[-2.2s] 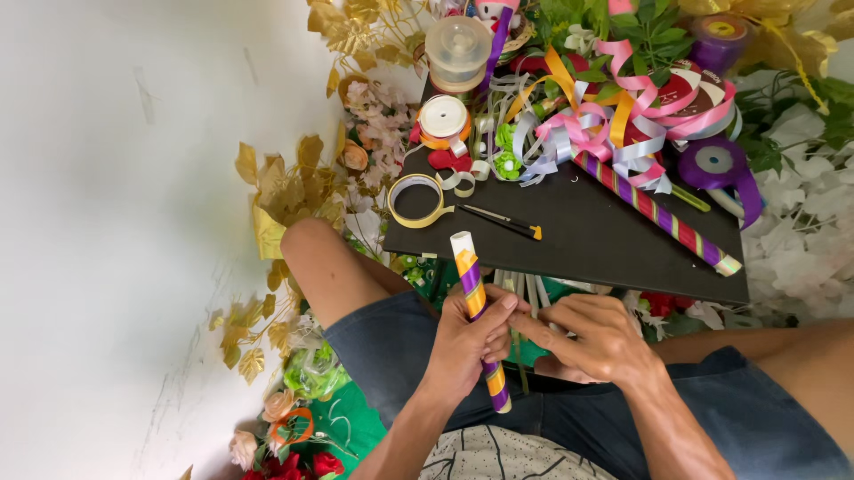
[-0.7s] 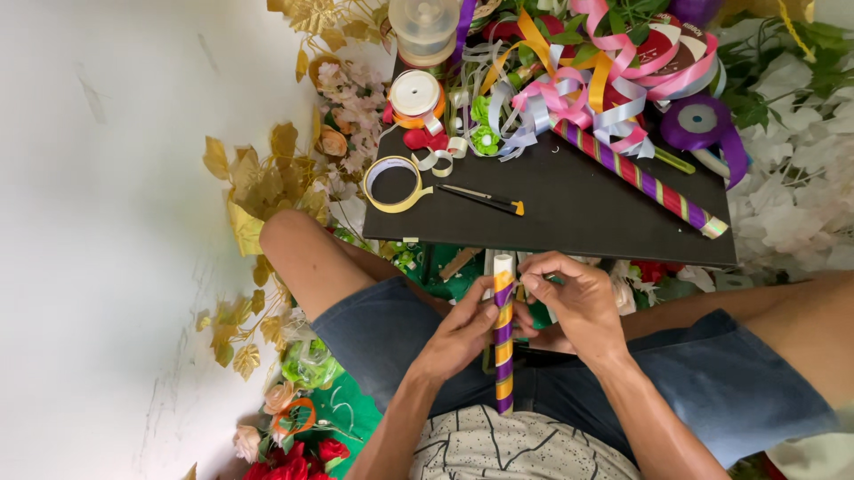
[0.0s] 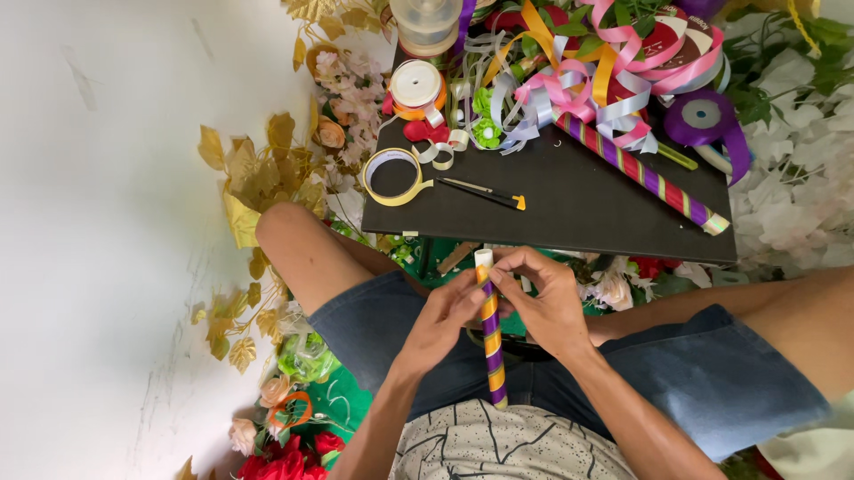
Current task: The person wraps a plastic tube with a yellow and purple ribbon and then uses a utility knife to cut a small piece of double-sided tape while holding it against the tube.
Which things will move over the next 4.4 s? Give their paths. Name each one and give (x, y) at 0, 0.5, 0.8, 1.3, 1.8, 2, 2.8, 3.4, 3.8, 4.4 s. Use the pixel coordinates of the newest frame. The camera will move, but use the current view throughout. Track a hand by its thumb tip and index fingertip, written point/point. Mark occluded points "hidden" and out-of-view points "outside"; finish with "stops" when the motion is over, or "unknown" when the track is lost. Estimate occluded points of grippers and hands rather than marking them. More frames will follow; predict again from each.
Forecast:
purple and yellow ribbon-wrapped tube: (491, 328) (492, 329) (492, 329) (491, 329) (479, 335) (458, 339) (444, 343) (430, 390) (427, 391) (434, 383)
left hand: (486, 292)/(510, 275) (492, 276)/(510, 274) (494, 276)/(510, 276) (490, 275)/(508, 280) (464, 281)/(489, 291) (426, 289)/(454, 295) (418, 281)/(445, 289) (474, 308)/(484, 339) (471, 308)/(480, 338) (469, 299)/(481, 329)
right hand: (492, 273)/(493, 278) (501, 271)/(500, 279) (496, 268)/(496, 278) (494, 269)/(495, 276) (506, 267)/(503, 272) (465, 261)/(463, 256) (439, 252)/(424, 256) (499, 341)/(484, 315) (496, 335)/(478, 312) (503, 283)/(490, 256)

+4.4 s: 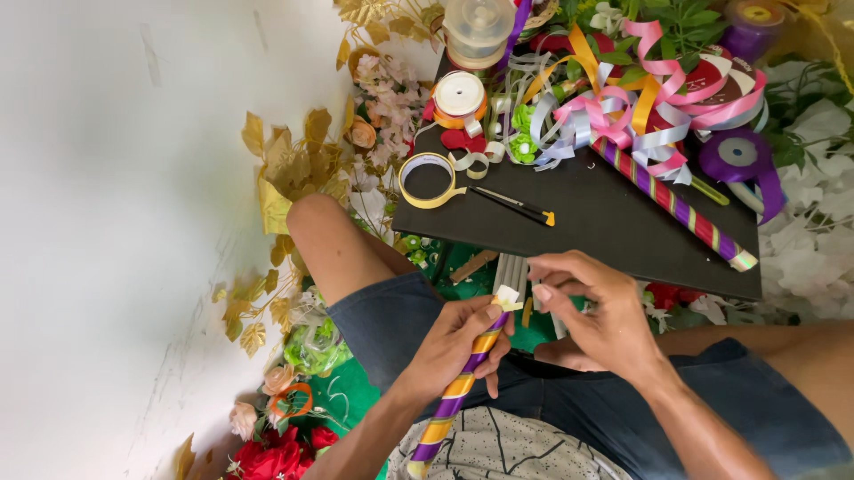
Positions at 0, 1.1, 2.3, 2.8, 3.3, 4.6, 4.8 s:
purple and yellow ribbon-wrapped tube: (462, 383) (500, 378) (517, 310) (595, 242) (645, 105) (649, 139) (649, 139)
yellow double-sided tape roll: (427, 180) (427, 180) (427, 180) (427, 180) (427, 180) (604, 337) (613, 343)
left hand: (504, 305)/(512, 335) (525, 306)/(538, 322) (490, 256)/(510, 252) (524, 297)/(531, 272) (526, 302)/(535, 283) (620, 328)/(615, 309) (634, 333)/(629, 314)
right hand: (539, 292)/(528, 266) (523, 298)/(509, 283) (514, 324)/(506, 322) (585, 274)/(593, 251) (636, 115)/(654, 108) (646, 308)/(635, 304) (639, 316)/(633, 314)

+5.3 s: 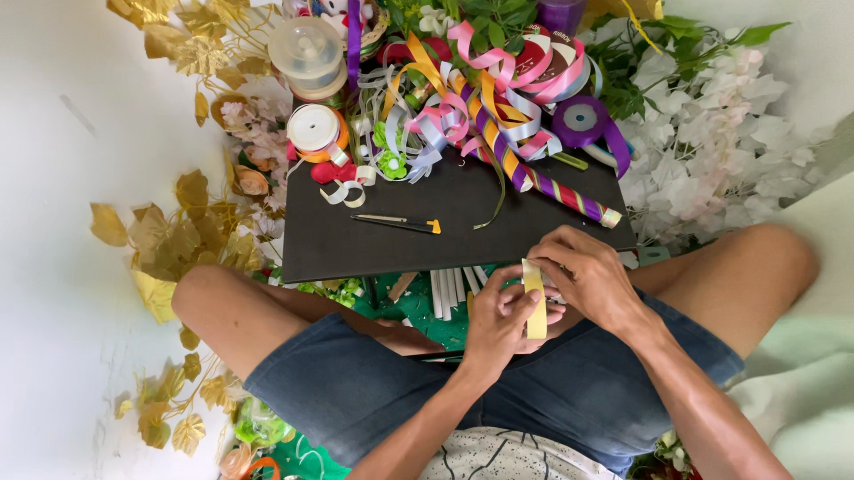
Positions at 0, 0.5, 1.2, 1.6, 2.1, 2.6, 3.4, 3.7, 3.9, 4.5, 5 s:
black and yellow utility knife: (399, 223) (399, 223) (399, 223) (399, 223) (399, 223) (399, 223) (564, 230) (561, 252) (559, 255) (555, 256) (560, 246)
left hand: (540, 334)/(552, 292) (533, 311)/(534, 269) (525, 296)/(519, 260) (526, 295)/(521, 262) (531, 291)/(531, 267) (534, 292)/(530, 268) (532, 295)/(530, 270) (534, 295)/(532, 275) (526, 297)/(528, 271) stops
right hand: (537, 257)/(530, 261) (535, 254)/(526, 256) (549, 259)/(526, 261) (548, 260)/(527, 267) (559, 249)/(537, 264) (438, 227)/(422, 222) (594, 249)/(562, 224) (585, 266)/(584, 259) (576, 261)/(565, 264) (580, 261)/(553, 256) (587, 263)/(555, 254)

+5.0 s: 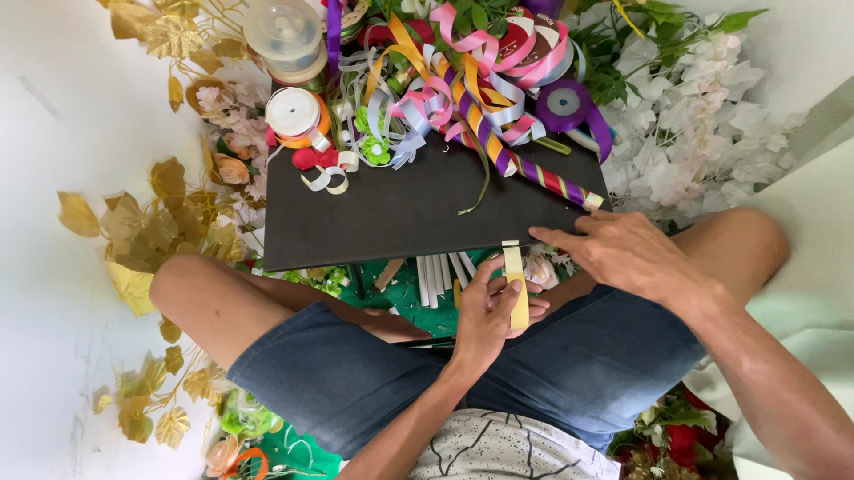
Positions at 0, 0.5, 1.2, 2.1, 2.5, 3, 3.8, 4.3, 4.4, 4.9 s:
yellow double-sided tape roll: (516, 296) (534, 289) (532, 286) (533, 286) (533, 287) (533, 287) (539, 293) (536, 290) stops
black and yellow utility knife: (545, 231) (551, 221) (540, 218) (536, 218) (532, 219) (554, 216) (556, 220) (557, 223) (552, 224) (544, 224)
left hand: (515, 285)/(515, 258) (530, 277)/(541, 262) (531, 274)/(525, 244) (532, 276)/(528, 246) (529, 274)/(538, 259) (530, 275)/(529, 250) (537, 280)/(537, 256) (535, 278)/(537, 256) stops
right hand: (573, 246)/(541, 238) (543, 227)/(535, 223) (529, 229)/(533, 224) (522, 230)/(536, 223) (517, 233)/(539, 219) (540, 232)/(563, 220) (574, 238)/(541, 233) (541, 234)/(537, 225) (534, 234)/(537, 226) (524, 233)/(541, 225)

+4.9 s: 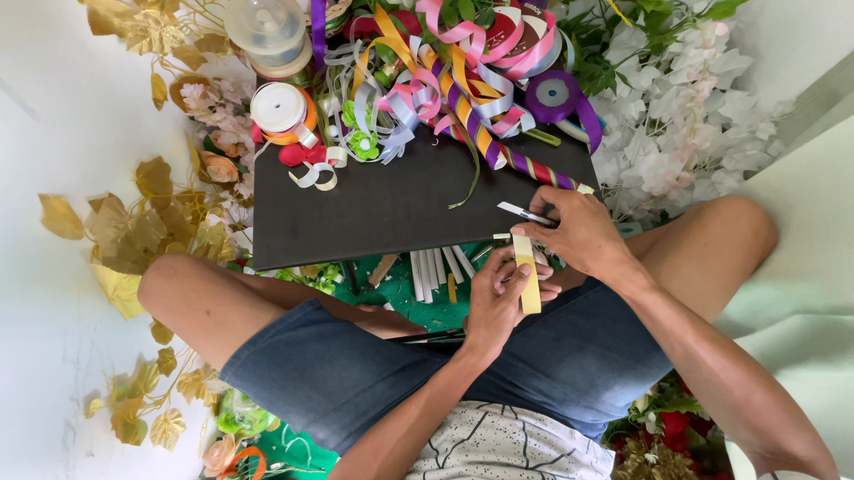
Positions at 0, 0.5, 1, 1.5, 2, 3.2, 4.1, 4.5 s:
yellow double-sided tape roll: (528, 281) (528, 281) (527, 281) (528, 283) (529, 280) (548, 275) stops
black and yellow utility knife: (536, 217) (527, 216) (544, 211) hidden hidden (557, 211) stops
left hand: (524, 269)/(526, 247) (524, 268)/(523, 246) (523, 267)/(528, 248) (521, 273)/(527, 253) (524, 272)/(525, 246) (544, 259)/(547, 241) stops
right hand: (517, 227)/(534, 219) (509, 229)/(535, 222) (532, 226)/(549, 222) (570, 235)/(531, 226) (566, 238)/(529, 229) (538, 223)/(543, 207) stops

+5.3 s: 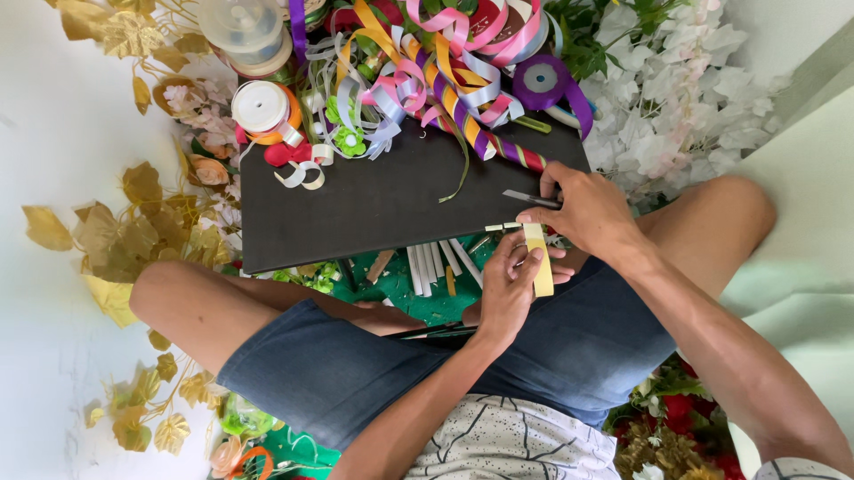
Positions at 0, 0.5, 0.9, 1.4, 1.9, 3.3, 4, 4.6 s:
yellow double-sided tape roll: (540, 264) (540, 268) (542, 267) (541, 267) (541, 266) (483, 279) stops
black and yellow utility knife: (539, 201) (540, 198) (591, 187) hidden hidden (497, 199) stops
left hand: (538, 250)/(537, 230) (541, 252)/(540, 233) (541, 254)/(542, 235) (538, 253)/(542, 234) (539, 255)/(541, 233) (481, 263)/(485, 240) stops
right hand: (521, 217)/(546, 199) (524, 214)/(550, 196) (573, 193)/(561, 195) (584, 219)/(545, 210) (580, 222)/(545, 216) (487, 215)/(487, 216) (479, 225)/(482, 220) (479, 221)/(490, 218)

